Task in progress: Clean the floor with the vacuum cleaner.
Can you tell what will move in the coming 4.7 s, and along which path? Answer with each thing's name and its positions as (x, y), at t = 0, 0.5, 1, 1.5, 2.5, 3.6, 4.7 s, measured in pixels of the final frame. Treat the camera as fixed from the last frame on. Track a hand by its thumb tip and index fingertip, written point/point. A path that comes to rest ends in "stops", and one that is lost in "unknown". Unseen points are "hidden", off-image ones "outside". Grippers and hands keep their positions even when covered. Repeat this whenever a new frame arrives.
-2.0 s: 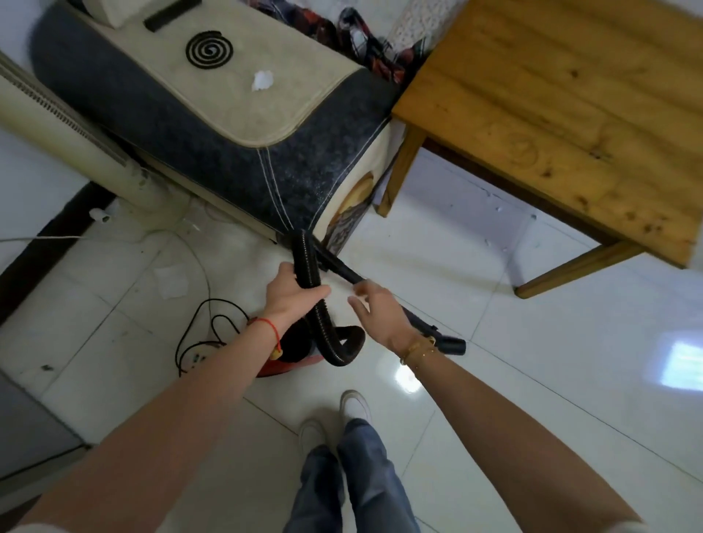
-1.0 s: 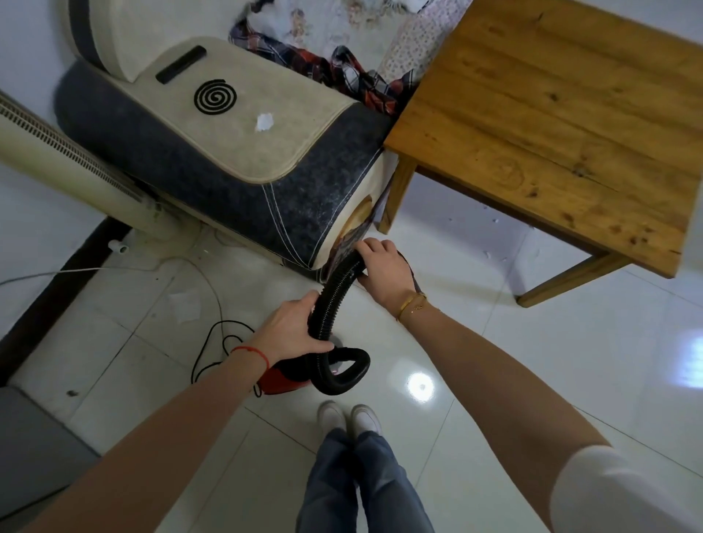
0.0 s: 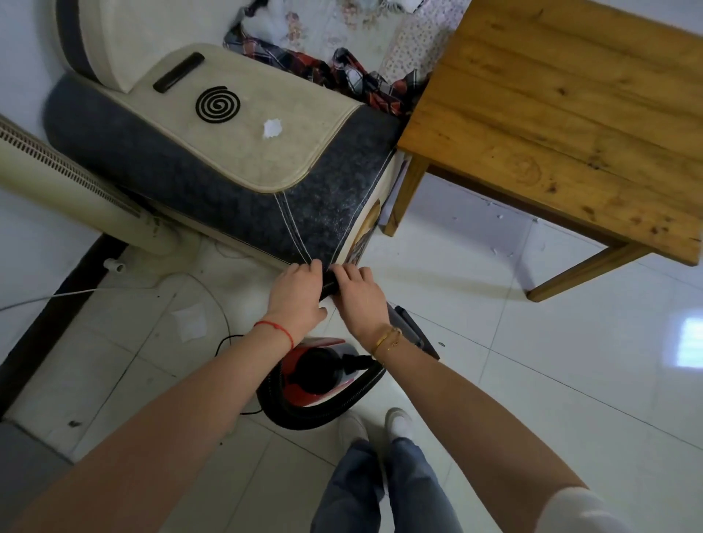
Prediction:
black vacuum hose and wand with floor nozzle: (328, 284) (352, 277) (383, 276) (402, 281) (425, 274) (431, 282) (429, 262)
left hand: (327, 303)/(319, 270) (335, 280)/(323, 276) (370, 280)/(366, 292) (395, 302)/(376, 303) (411, 297)/(400, 294) (403, 330)/(396, 322) (410, 307)/(399, 295)
right hand: (336, 292)/(335, 267) (364, 319)/(372, 281) (386, 294)/(402, 259) (415, 294)/(401, 279) (426, 275)/(422, 280) (417, 311)/(407, 297) (421, 287)/(407, 281)

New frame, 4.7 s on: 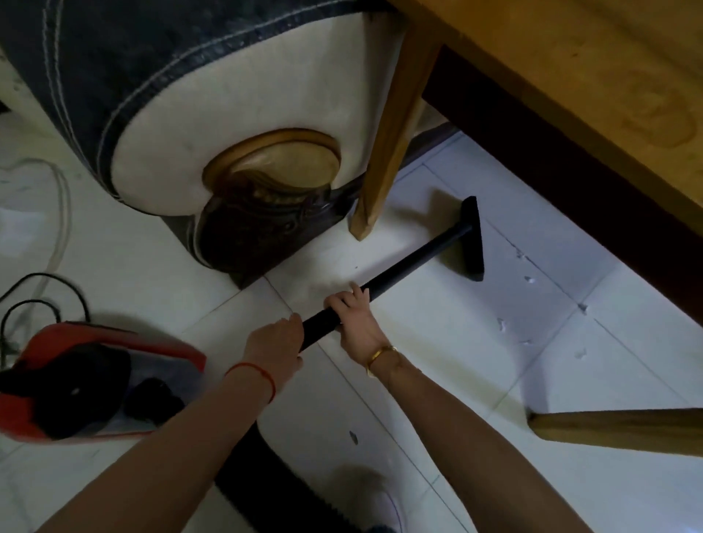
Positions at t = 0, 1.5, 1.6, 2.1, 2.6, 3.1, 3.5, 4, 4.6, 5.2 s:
black vacuum hose and wand with floor nozzle: (379, 285) (413, 257) (411, 254) (403, 232) (434, 222) (432, 224) (413, 217) (442, 245) (497, 278) (491, 274)
left hand: (302, 347)/(295, 317) (382, 269)/(380, 247) (382, 271)/(378, 243) (377, 253)/(365, 237) (416, 240)/(409, 225) (404, 238)/(402, 219) (380, 229)/(375, 208) (407, 252)/(406, 232) (464, 285)/(466, 269) (458, 282)/(460, 267)
right hand: (349, 325)/(329, 302) (429, 256)/(422, 242) (429, 254)/(421, 240) (413, 241)/(418, 226) (443, 221)/(445, 205) (436, 227)/(445, 214) (419, 226)/(431, 217) (446, 254)/(463, 244) (511, 282)/(514, 271) (505, 280)/(509, 266)

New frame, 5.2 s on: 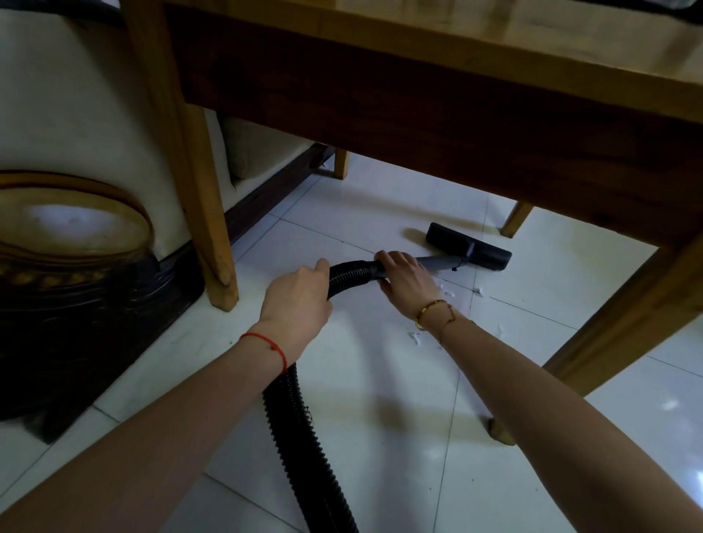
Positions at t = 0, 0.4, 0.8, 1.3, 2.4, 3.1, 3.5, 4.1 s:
black vacuum hose and wand with floor nozzle: (360, 271) (286, 269) (238, 280) (258, 286) (217, 288) (261, 269) (350, 260) (341, 261)
left hand: (324, 289)/(319, 272) (250, 290)/(235, 264) (212, 307)/(186, 290) (228, 315)/(217, 292) (177, 319)/(163, 297) (224, 288)/(218, 262) (317, 270)/(320, 250) (313, 273)/(312, 251)
right hand: (381, 276)/(379, 261) (308, 279)/(308, 263) (257, 284)/(263, 274) (277, 289)/(273, 277) (236, 291)/(235, 281) (285, 271)/(284, 261) (354, 264)/(364, 251) (349, 264)/(352, 250)

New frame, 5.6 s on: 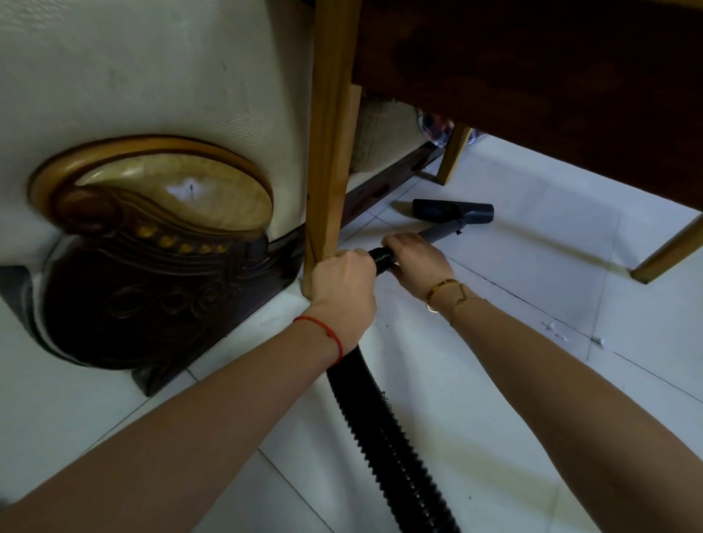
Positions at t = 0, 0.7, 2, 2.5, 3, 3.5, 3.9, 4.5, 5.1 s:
black vacuum hose and wand with floor nozzle: (382, 259) (400, 236) hidden hidden hidden hidden hidden hidden hidden
left hand: (357, 282)/(352, 254) (422, 250)/(363, 207) unknown
right hand: (385, 265)/(387, 250) (402, 266)/(397, 236) unknown

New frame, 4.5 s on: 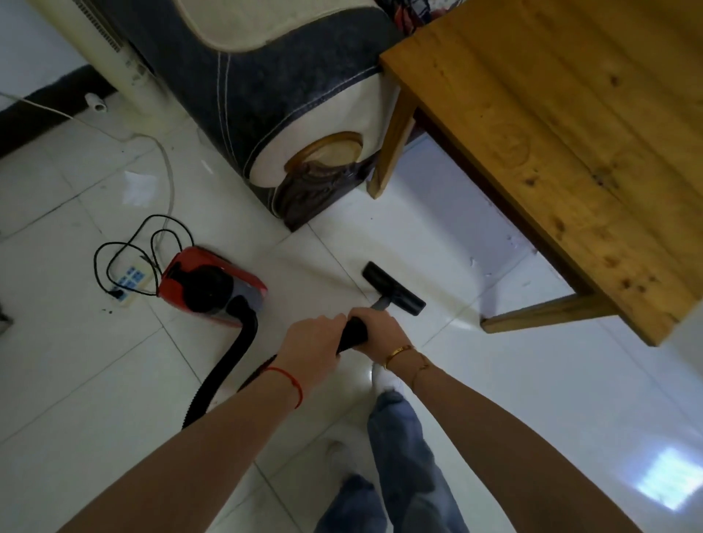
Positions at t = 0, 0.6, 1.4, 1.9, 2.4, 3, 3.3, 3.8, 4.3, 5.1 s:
black vacuum hose and wand with floor nozzle: (354, 331) (402, 364) (486, 305) (426, 374) (400, 423) (412, 338) (416, 286) (375, 289) (334, 391) (357, 340)
left hand: (340, 337)/(341, 320) (387, 372)/(390, 351) (477, 310)/(478, 292) (415, 385)/(418, 367) (385, 439)/(387, 419) (402, 348)/(401, 334) (409, 292)/(404, 279) (371, 299)/(361, 283) (330, 404)/(319, 380) (352, 352)/(339, 334)
right hand: (349, 340)/(351, 330) (391, 368)/(395, 358) (476, 312)/(477, 302) (418, 377)/(420, 366) (392, 425)/(394, 414) (407, 343)/(407, 334) (411, 292)/(410, 285) (374, 296)/(372, 288) (333, 398)/(328, 384) (356, 347)/(348, 336)

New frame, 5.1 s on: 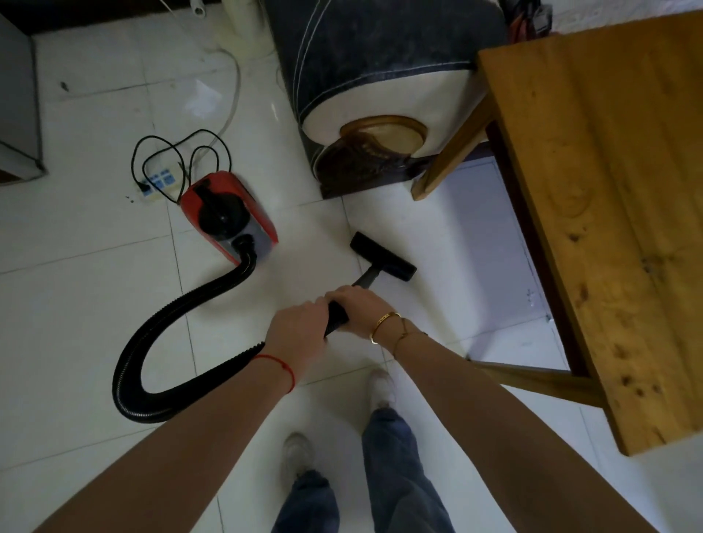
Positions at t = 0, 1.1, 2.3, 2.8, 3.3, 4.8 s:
black vacuum hose and wand with floor nozzle: (336, 315) (363, 352) outside outside outside outside
red canister vacuum body: (227, 219) (227, 219) (247, 246) (296, 313) (320, 344) (373, 353)
left hand: (326, 323)/(321, 301) (352, 359)/(359, 332) outside outside outside outside
right hand: (332, 322)/(330, 310) (357, 359)/(356, 345) outside outside outside outside

